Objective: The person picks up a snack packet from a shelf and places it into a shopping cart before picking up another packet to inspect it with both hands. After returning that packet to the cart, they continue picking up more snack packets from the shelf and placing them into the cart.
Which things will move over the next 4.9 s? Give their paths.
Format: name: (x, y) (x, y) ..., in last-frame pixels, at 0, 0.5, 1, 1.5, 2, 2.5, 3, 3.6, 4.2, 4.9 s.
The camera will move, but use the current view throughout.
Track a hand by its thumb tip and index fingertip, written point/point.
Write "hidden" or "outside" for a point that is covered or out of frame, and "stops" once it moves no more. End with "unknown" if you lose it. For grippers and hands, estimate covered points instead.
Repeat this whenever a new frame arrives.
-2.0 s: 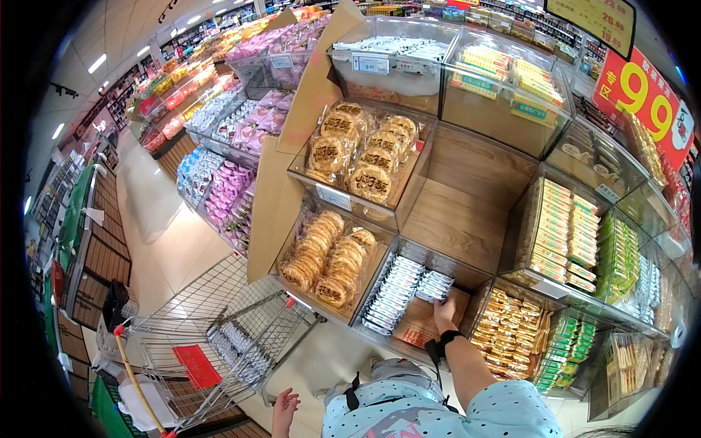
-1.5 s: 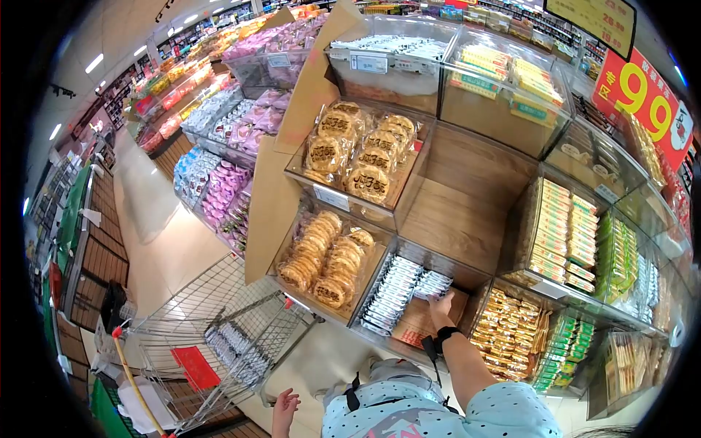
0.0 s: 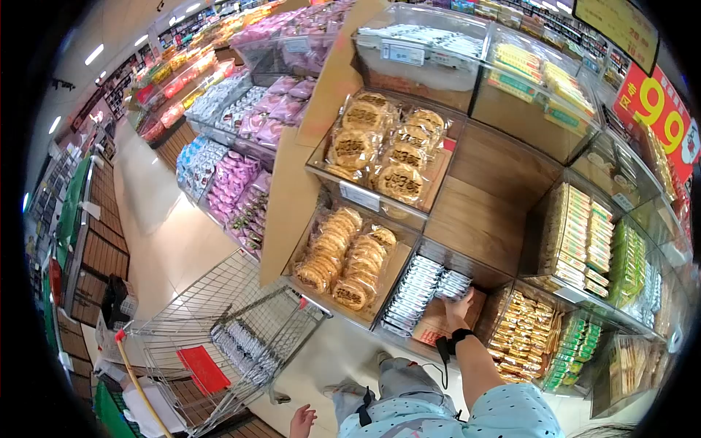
white cow-print snack packet: hidden hidden hidden hidden hidden (229, 324) (219, 322) (188, 386) outside outside
left hand: (310, 412)/(308, 404) (279, 425)/(275, 418) outside (195, 417)/(191, 412) (200, 394)/(199, 389) (200, 393)/(200, 389) (200, 395)/(198, 390) (185, 414)/(178, 409) outside outside
right hand: (443, 297)/(472, 286) (416, 304)/(433, 291) (253, 348)/(245, 341) (230, 349)/(231, 344) (230, 319)/(233, 317) (233, 319)/(233, 317) (220, 320)/(218, 317) (190, 379)/(184, 373) outside/(170, 436) outside

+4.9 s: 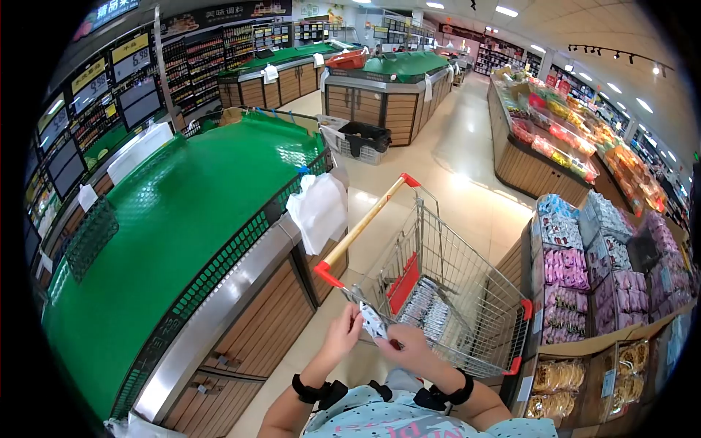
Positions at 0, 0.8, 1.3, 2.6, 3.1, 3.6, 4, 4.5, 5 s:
white cow-print snack packet: (372, 322) (387, 337) (369, 326) (362, 349) (356, 362) (360, 337) (358, 342) (350, 356) (387, 360)
left hand: (362, 316)/(359, 314) (367, 333)/(375, 330) (341, 328)/(352, 327) (346, 360)/(344, 345) (363, 357)/(360, 338) (329, 343)/(335, 346) (324, 346)/(319, 357) (338, 352)/(348, 329) (391, 378)/(393, 350)
right hand: (378, 343)/(389, 344) (406, 322)/(410, 324) (398, 315)/(398, 325) (392, 334)/(391, 343) (374, 357)/(376, 354) (388, 336)/(379, 348) (382, 345)/(376, 355) (380, 370)/(376, 365) (413, 372)/(408, 357)

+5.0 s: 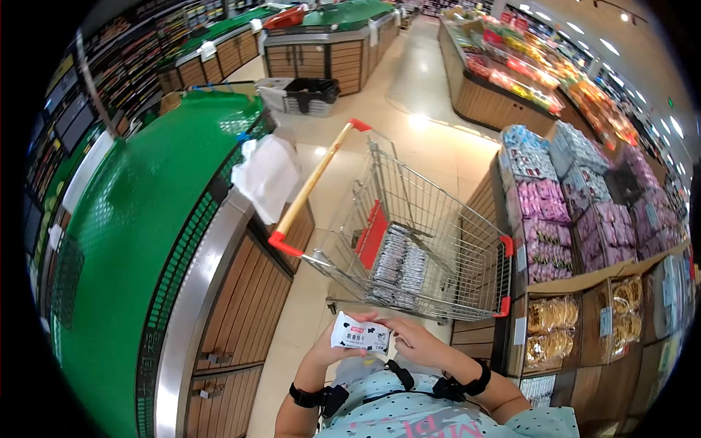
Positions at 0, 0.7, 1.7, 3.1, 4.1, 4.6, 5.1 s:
white cow-print snack packet: (360, 334) (532, 346) (543, 408) hidden hidden hidden hidden
left hand: (368, 356)/(364, 323) (468, 343)/(474, 330) (503, 342)/(500, 334) (435, 323)/(438, 316) (355, 310)/(357, 304) (384, 262)/(386, 253) (385, 252)/(384, 248)
right hand: (393, 343)/(384, 326) (533, 354)/(534, 349) (539, 411)/(542, 409) (618, 339)/(626, 327) (483, 259)/(479, 255) (439, 251)/(438, 252) (425, 251)/(426, 250)

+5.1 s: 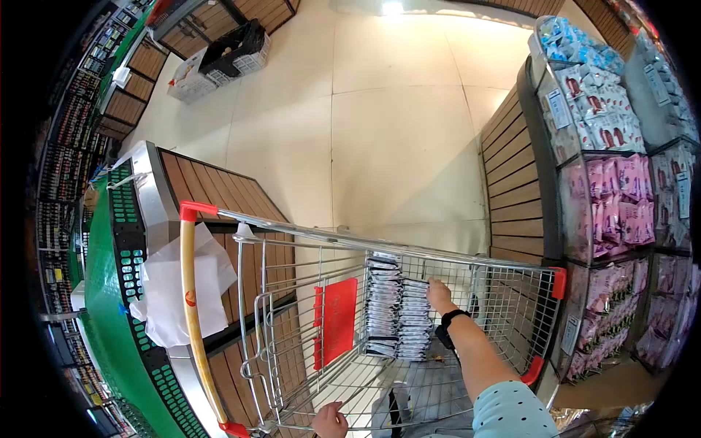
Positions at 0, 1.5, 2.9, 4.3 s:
white cow-print snack packet: (416, 283) (314, 432) outside outside
left hand: (340, 412)/(339, 404) outside outside unknown
right hand: (429, 289)/(431, 284) outside unknown

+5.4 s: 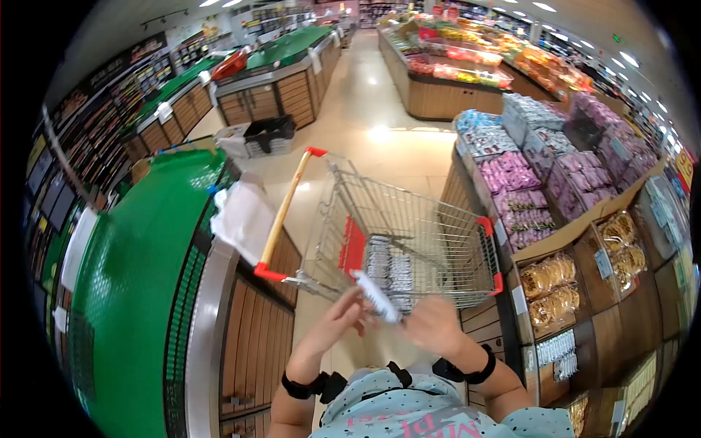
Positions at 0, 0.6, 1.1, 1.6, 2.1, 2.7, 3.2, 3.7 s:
white cow-print snack packet: (377, 297) (508, 317) (568, 366) (564, 368) (565, 366) (566, 367) hidden hidden
left hand: (358, 305)/(366, 288) (510, 336)/(517, 306) (511, 319)/(510, 309) (511, 329)/(506, 323) (512, 330)/(507, 326) (498, 329)/(493, 325) (434, 325)/(432, 317) (330, 347)/(328, 341)
right hand: (405, 323)/(409, 323) (522, 324)/(524, 310) (566, 373)/(570, 372) (564, 373)/(567, 372) (563, 373)/(565, 367) (562, 371)/(566, 370) (597, 298)/(605, 285) (617, 316)/(621, 322)

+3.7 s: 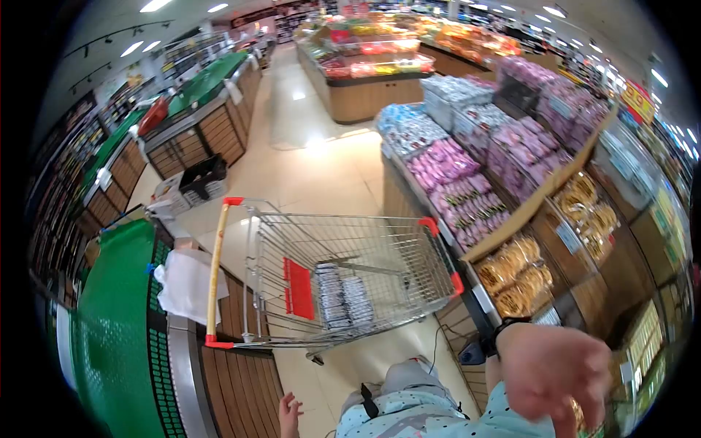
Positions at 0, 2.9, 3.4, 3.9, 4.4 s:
white cow-print snack packet: hidden hidden (275, 331) (256, 353) (370, 359)

